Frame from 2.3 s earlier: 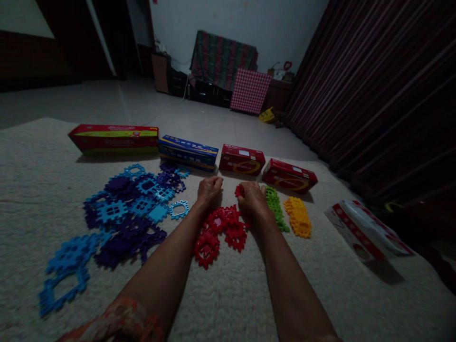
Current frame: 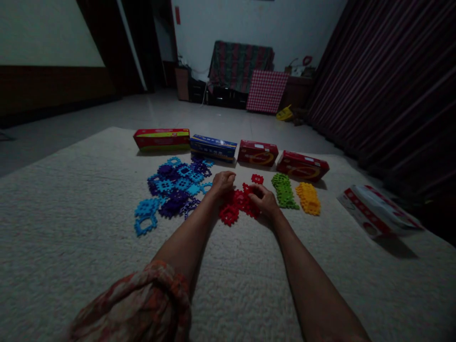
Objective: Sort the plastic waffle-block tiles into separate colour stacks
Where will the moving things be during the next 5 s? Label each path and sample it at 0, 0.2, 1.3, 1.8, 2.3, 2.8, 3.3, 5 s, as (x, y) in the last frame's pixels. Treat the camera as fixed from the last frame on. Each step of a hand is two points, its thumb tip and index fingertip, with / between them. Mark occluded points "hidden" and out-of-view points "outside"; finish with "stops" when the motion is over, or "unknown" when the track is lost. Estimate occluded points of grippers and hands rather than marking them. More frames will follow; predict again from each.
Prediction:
small red waffle tile: (248, 188) (245, 193) (251, 189) (252, 190) (251, 190) (255, 180) stops
left hand: (232, 178)/(236, 178) (231, 182)/(235, 183) (240, 185)/(245, 183) (242, 189)/(248, 188) (239, 184)/(244, 181) stops
right hand: (250, 195)/(248, 189) (249, 198)/(247, 192) (257, 188)/(252, 189) (251, 192)/(253, 189) (247, 192)/(252, 189) (251, 177)/(260, 174) (250, 179)/(259, 175) (260, 185)/(252, 172)

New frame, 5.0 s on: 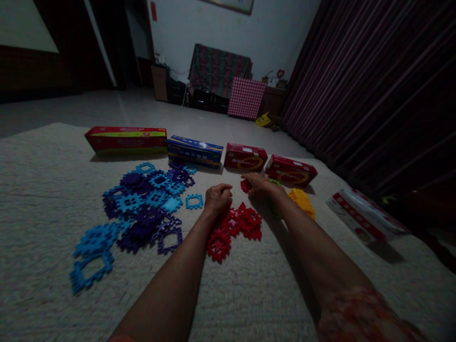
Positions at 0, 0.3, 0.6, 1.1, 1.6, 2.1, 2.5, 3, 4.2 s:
red square frame tile: hidden hidden (253, 214) (255, 204) (255, 207) (249, 183) stops
left hand: (227, 192)/(232, 187) (227, 191)/(231, 186) (228, 191)/(231, 187) (228, 192)/(232, 188) (228, 192)/(232, 187) (228, 192)/(232, 188) (228, 192)/(232, 188) (228, 192)/(232, 187) (225, 185)/(225, 180)
right hand: (250, 192)/(240, 178) (251, 200)/(244, 187) (252, 223)/(247, 205) (250, 211)/(250, 200) (260, 217)/(254, 215) (253, 188)/(246, 181) (255, 187)/(249, 176) (245, 220)/(236, 203) (247, 221)/(240, 209)

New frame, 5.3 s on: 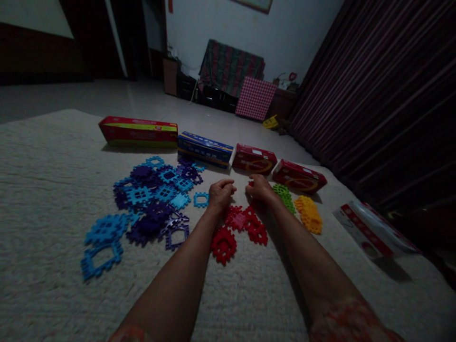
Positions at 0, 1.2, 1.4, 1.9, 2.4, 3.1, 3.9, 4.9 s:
red waffle tile: (250, 214) (257, 205) (257, 205) (259, 186) stops
red triangular tile: hidden hidden hidden hidden (237, 214) (233, 213) (231, 202) (235, 201)
left hand: (232, 187)/(235, 182) (234, 188)/(236, 183) (234, 188)/(236, 183) (233, 188)/(236, 184) (234, 188)/(236, 183) (229, 185)/(229, 179) stops
right hand: (248, 187)/(249, 178) (260, 212)/(259, 212) (260, 211)/(259, 212) (263, 191)/(259, 187) (261, 196)/(256, 194) (237, 220)/(236, 212) (244, 205)/(239, 206) (246, 210)/(246, 205)

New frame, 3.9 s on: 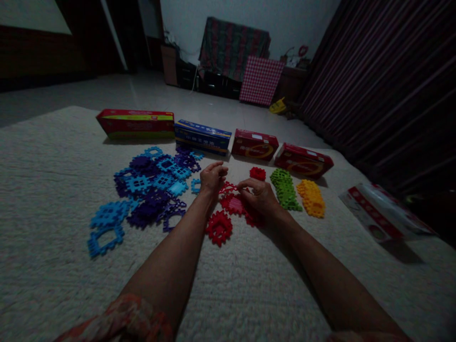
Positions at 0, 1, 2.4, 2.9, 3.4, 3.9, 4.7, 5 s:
small red square tile: hidden (245, 190) (259, 173) stops
small solid red tile: (234, 204) (234, 204) (234, 204) (234, 204) (234, 204) (225, 201) (251, 195) (251, 195)
right hand: (241, 190)/(236, 191) (243, 195)/(243, 190) (260, 183)/(256, 176) (259, 175)/(256, 167) (234, 208)/(228, 209) (234, 208)/(231, 212) (258, 196)/(255, 189) (255, 201)/(252, 199)

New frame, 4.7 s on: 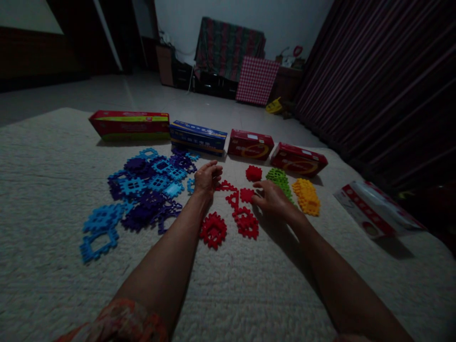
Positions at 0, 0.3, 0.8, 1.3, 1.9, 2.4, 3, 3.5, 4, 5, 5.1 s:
small solid red tile: (247, 195) (247, 195) (254, 168) (255, 170) (255, 170) (255, 170) (255, 170) hidden hidden hidden hidden
red open frame tile: (245, 219) (245, 219) (245, 219) (245, 219) (243, 216) (253, 201) (252, 198) (256, 169) stops
right hand: (254, 195)/(251, 189) (251, 201)/(248, 198) (257, 173)/(254, 168) (258, 186)/(252, 182) (240, 226)/(241, 215) (249, 207)/(246, 196) (252, 204)/(249, 197) (254, 168)/(258, 163) (254, 165)/(258, 163) (218, 247)/(207, 231) (218, 248)/(210, 233)

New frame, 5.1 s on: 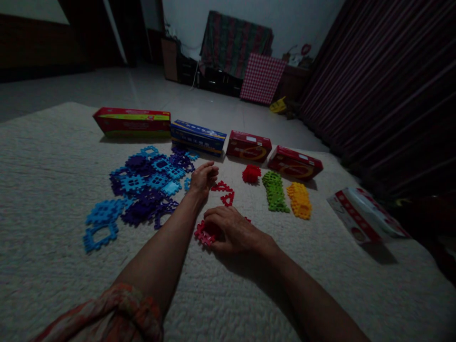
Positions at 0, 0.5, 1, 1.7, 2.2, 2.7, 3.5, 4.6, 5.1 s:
red tile with solid centre: (210, 230) (208, 231) (207, 229) (230, 201) (233, 203) (231, 204) (236, 202) (250, 174) (251, 173)
red square lattice tile: (207, 237) (205, 237) (205, 233) (228, 204) stops
right hand: (210, 245)/(203, 230) (212, 242)/(207, 234) (214, 239)/(207, 233) (227, 203)/(233, 210) (233, 212)/(229, 193) (234, 214)/(226, 199) (239, 208)/(231, 193) (250, 187)/(246, 174) (230, 213)/(225, 204)

